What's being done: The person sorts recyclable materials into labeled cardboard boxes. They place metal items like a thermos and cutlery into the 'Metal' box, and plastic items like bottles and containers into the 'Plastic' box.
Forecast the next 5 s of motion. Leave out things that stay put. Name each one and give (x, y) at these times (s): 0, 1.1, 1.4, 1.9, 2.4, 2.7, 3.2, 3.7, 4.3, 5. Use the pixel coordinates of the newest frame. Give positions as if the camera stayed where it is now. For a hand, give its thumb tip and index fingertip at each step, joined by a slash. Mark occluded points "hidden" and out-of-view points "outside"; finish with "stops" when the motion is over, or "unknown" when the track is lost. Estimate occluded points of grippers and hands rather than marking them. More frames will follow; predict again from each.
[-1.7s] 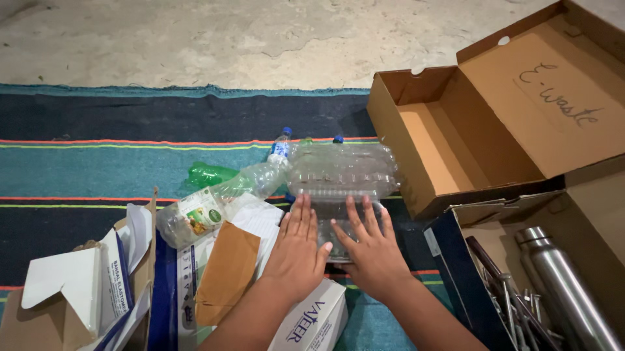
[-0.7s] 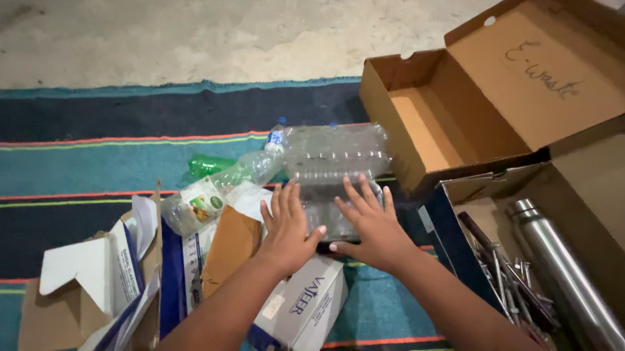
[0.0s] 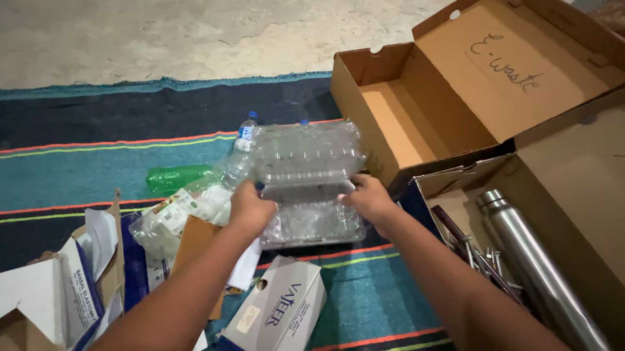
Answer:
clear plastic clamshell container: (309, 185) (347, 202) (412, 232) (554, 313) outside outside outside outside outside outside
left hand: (275, 203)/(264, 185) (283, 207)/(282, 202) (343, 225)/(345, 207) (469, 281)/(462, 254) (547, 344)/(546, 314) outside outside outside outside outside
right hand: (341, 200)/(344, 183) (392, 239)/(394, 228) (460, 280)/(463, 272) outside outside outside outside outside outside outside

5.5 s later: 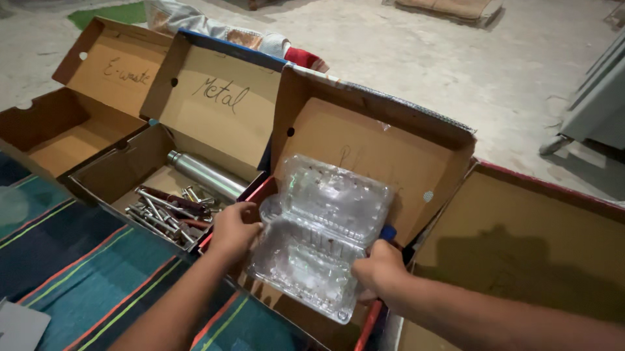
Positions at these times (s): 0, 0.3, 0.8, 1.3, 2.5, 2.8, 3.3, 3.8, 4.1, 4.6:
clear plastic clamshell container: (318, 234) (309, 242) (306, 252) (304, 254) (301, 258) (297, 255) (302, 259) (311, 257) (315, 257) (319, 260)
small round clear lidded tub: (273, 208) hidden hidden hidden hidden hidden hidden hidden hidden (261, 214)
left hand: (261, 224)/(254, 206) (264, 212)/(258, 219) (261, 212)/(260, 229) (263, 240)/(266, 219) (257, 246)/(261, 228) (251, 226)/(256, 214) (269, 215)/(249, 219) (276, 218)/(276, 221) (275, 212)/(257, 222) (267, 211)/(230, 222)
right hand: (356, 270)/(360, 262) (345, 277)/(352, 265) (329, 279)/(340, 277) (322, 282)/(334, 284) (326, 290)/(339, 314) (329, 288)/(337, 299) (336, 296)/(333, 292) (336, 293)/(340, 293) (341, 294)/(344, 296) (343, 295)/(347, 296)

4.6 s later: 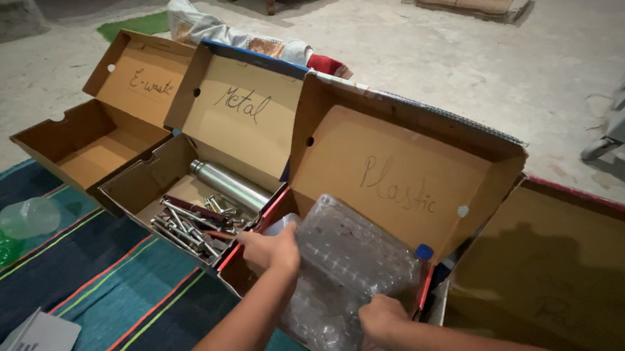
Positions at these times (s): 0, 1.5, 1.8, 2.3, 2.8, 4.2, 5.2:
clear plastic clamshell container: (344, 273) (338, 272) (344, 270) (327, 260) (311, 253) (311, 248) (314, 238)
small round clear lidded tub: (285, 227) (288, 224) (288, 221) (254, 195) (244, 217) (277, 255) (280, 271)
left hand: (292, 224)/(254, 235) (290, 215)/(268, 226) (273, 197)/(267, 215) (231, 180)/(234, 197) (217, 204)/(226, 221) (284, 266)/(284, 268) (273, 259)/(258, 221)
right hand: (370, 312)/(374, 312) (366, 307)/(368, 307) (368, 304)/(367, 305) (359, 296)/(357, 301) (340, 280)/(342, 291) (344, 326)/(331, 305) (321, 299)/(314, 289)

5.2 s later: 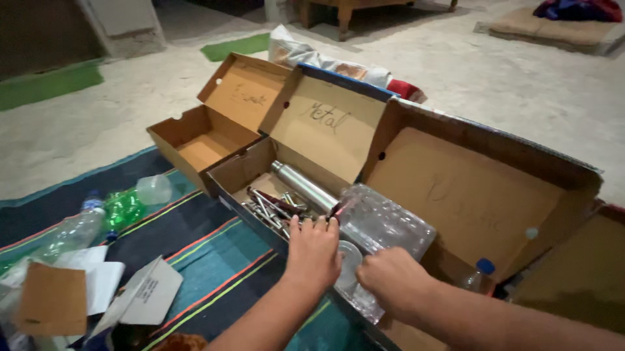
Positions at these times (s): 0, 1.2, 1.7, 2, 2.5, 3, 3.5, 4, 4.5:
clear plastic clamshell container: (381, 239) (374, 274) stops
small round translucent plastic tub: (153, 190) (153, 190) (153, 190) (153, 190) (153, 190) (153, 190) (153, 190) (147, 201) (150, 209)
large clear bottle with white label: (63, 239) (63, 239) (63, 239) (48, 257) (31, 247) (34, 234) (55, 256) (63, 253) (55, 243)
left hand: (340, 254)/(331, 219) (46, 288)/outside outside (26, 299)/(0, 271) (30, 294)/outside (32, 282)/outside (28, 298)/(12, 286) (38, 297)/(11, 281) (50, 296)/outside
right hand: (382, 297)/(376, 287) (163, 280)/(140, 215) (111, 290)/(96, 228) (104, 291)/(90, 234) (110, 284)/(93, 230) (126, 269)/(105, 217) (153, 239)/(134, 197) (157, 221)/(142, 181) (157, 224)/(148, 193)

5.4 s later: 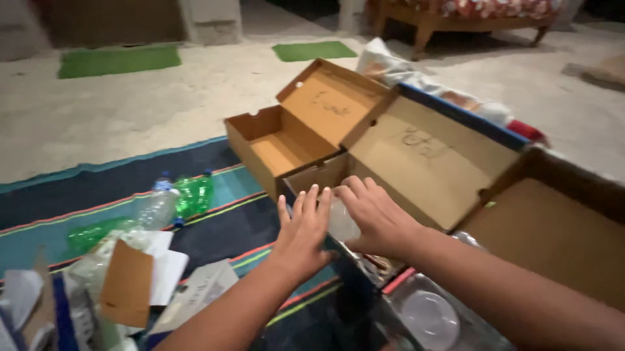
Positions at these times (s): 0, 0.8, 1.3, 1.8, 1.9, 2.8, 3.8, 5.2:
small round translucent plastic tub: (341, 220) (435, 322) (437, 327) (439, 322) stops
small green bottle with blue cap: (201, 193) (201, 193) (201, 193) (201, 193) (201, 193) (201, 193) (195, 192) (222, 177)
small green bottle with blue cap: (183, 198) (183, 198) (183, 198) (183, 198) (183, 198) (183, 198) (179, 201) (222, 191)
left hand: (334, 256)/(327, 190) outside/(416, 283) outside/(406, 281) (364, 314)/(333, 233) (342, 304)/(309, 226) (246, 278)/(204, 219) (123, 208)/(106, 192) (128, 217)/(112, 188)
right hand: (351, 242)/(337, 194) (441, 350)/(414, 285) (457, 343)/(412, 287) (408, 298)/(377, 223) (389, 286)/(358, 212) (298, 259)/(281, 199) (180, 232)/(182, 187) (215, 208)/(214, 191)

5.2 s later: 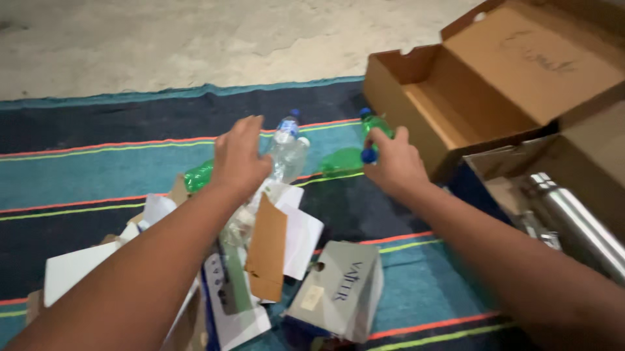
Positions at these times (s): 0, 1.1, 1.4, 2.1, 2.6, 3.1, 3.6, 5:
small green bottle with blue cap: (377, 130) (527, 193) outside outside outside outside outside outside
small green bottle with blue cap: (374, 148) (479, 168) (600, 192) outside hidden hidden hidden outside
left hand: (270, 157)/(260, 119) (496, 173)/(490, 152) outside/(619, 175) outside unknown
right hand: (367, 170)/(370, 147) (528, 239)/(568, 194) outside outside unknown

